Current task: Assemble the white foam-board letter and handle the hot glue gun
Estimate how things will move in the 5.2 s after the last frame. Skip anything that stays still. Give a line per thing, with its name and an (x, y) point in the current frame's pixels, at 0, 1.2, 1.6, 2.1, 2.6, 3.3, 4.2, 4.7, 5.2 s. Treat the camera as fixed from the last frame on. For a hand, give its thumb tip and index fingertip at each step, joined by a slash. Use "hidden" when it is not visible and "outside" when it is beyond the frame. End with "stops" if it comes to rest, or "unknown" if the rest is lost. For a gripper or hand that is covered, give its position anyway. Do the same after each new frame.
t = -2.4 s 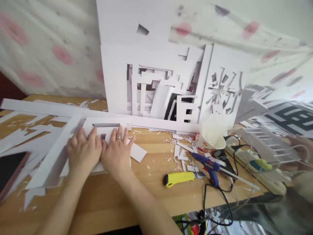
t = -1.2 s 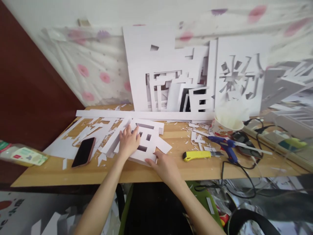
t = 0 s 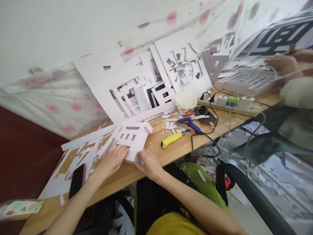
white foam-board letter: (129, 140) (125, 138) (123, 139) (120, 140) (113, 126) (126, 137) (112, 145) (112, 145) (126, 142)
left hand: (119, 156)/(129, 153) (121, 152)/(121, 153) (98, 159)/(105, 163) (53, 200)/(71, 200) (71, 191)/(76, 197) (97, 177)/(104, 170) (121, 170)/(138, 169) (117, 169)/(129, 169) (124, 160)/(108, 160)
right hand: (135, 163)/(137, 158) (133, 160)/(137, 154) (133, 156)/(137, 153) (131, 150)/(139, 146) (127, 135)/(137, 133) (121, 161)/(122, 158) (124, 173)/(123, 174) (164, 151)/(163, 156) (185, 149)/(190, 148)

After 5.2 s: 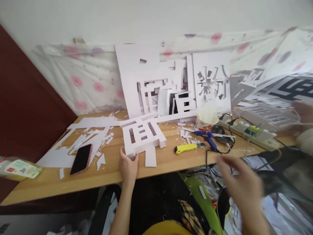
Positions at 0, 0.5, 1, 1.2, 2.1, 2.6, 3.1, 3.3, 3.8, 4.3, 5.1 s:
white foam-board letter: (142, 136) (127, 136) (117, 146) (120, 145) (138, 142) (147, 140) (148, 138) (148, 138) (148, 138) (148, 138) (147, 141)
short white foam strip: (151, 155) (151, 155) (157, 143) (168, 136) (152, 116) (152, 116) (152, 116) (152, 116) (152, 116) (152, 116) hidden
blue hot glue gun: (207, 137) (207, 137) (207, 137) (207, 137) (207, 137) (207, 137) (207, 137) (207, 137) (229, 138) (214, 158) (209, 159)
left hand: (136, 153)/(119, 148) (116, 146)/(91, 146) (99, 161)/(78, 162) (104, 161)/(85, 163) unknown
right hand: (217, 161)/(218, 162) (154, 159)/(159, 158) (165, 150)/(166, 154) (182, 138)/(183, 144) (172, 101)/(169, 97) (181, 119)/(176, 108) (221, 149)/(223, 152) (213, 141)/(217, 144) (215, 138)/(217, 140) (205, 157)/(203, 162) (201, 157)/(200, 164)

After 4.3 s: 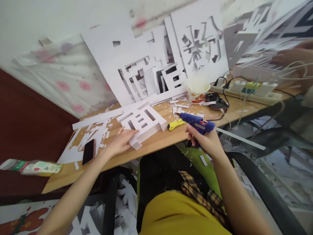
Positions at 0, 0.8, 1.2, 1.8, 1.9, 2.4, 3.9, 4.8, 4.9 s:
white foam-board letter: (141, 123) (141, 125) (137, 126) stops
blue hot glue gun: (197, 124) (196, 122) (185, 130) (178, 137) (179, 136) (196, 123) (166, 127) (157, 126) (159, 127)
small white scrap of glue residue: hidden hidden hidden hidden hidden (176, 123) (162, 129) (153, 127) (152, 126)
left hand: (129, 143)/(139, 133) (141, 147)/(144, 134) (148, 134)/(145, 127) (152, 126)/(145, 127) (153, 124)/(145, 127) (176, 125)/(172, 123) (161, 130)/(163, 132) (153, 127)/(154, 129) (152, 127)/(153, 128)
right hand: (187, 125)/(188, 131) (186, 127)/(188, 134) (177, 134)/(177, 143) (173, 136)/(173, 147) (175, 134)/(173, 147) (198, 125)/(187, 139) (180, 133)/(176, 145) (175, 132)/(170, 143) (175, 133)/(171, 144)

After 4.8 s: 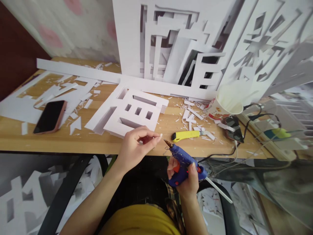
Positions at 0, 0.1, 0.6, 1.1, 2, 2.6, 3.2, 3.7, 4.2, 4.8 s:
blue hot glue gun: (185, 163) (184, 163) (184, 164) (204, 171) (186, 177) (185, 180) (205, 149) (220, 126) (220, 129) (220, 129)
small white scrap of glue residue: (161, 136) (160, 134) (161, 136) (154, 134) outside (254, 194) (233, 170) (177, 152) (188, 143) (195, 165)
left hand: (160, 137)/(161, 139) (159, 136)/(159, 138) (160, 138)/(160, 140) (154, 136)/(153, 138) (298, 210)/(288, 205) (253, 192)/(252, 189) (236, 165)/(231, 167) (171, 150)/(174, 155) (177, 142)/(187, 145) (187, 158)/(195, 166)
right hand: (191, 163)/(173, 168) (189, 163)/(172, 168) (188, 162)/(172, 166) (211, 170)/(188, 174) (176, 177)/(172, 164) (171, 178)/(169, 171) unknown

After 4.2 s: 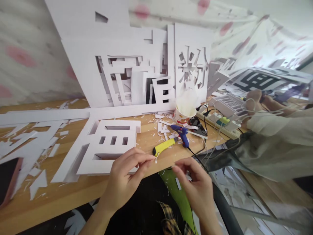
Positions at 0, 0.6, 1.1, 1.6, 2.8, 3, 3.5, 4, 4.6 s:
small white scrap of glue residue: (156, 159) (166, 176) (170, 178) (168, 182) (174, 177) (198, 162) hidden hidden hidden
left hand: (148, 161)/(155, 162) (159, 173)/(165, 178) (158, 177)/(166, 179) (158, 181)/(169, 181) (158, 182)/(169, 178) (161, 180)/(165, 177) (153, 179)/(170, 178) (158, 178)/(168, 176) (162, 181)/(171, 179)
right hand: (175, 164)/(177, 166) (176, 171)/(173, 162) (181, 171)/(177, 173) (172, 178)/(169, 179) (178, 174)/(176, 176) (200, 165)/(200, 167) (222, 165)/(225, 169) (224, 164)/(220, 161) (223, 159)/(221, 168)

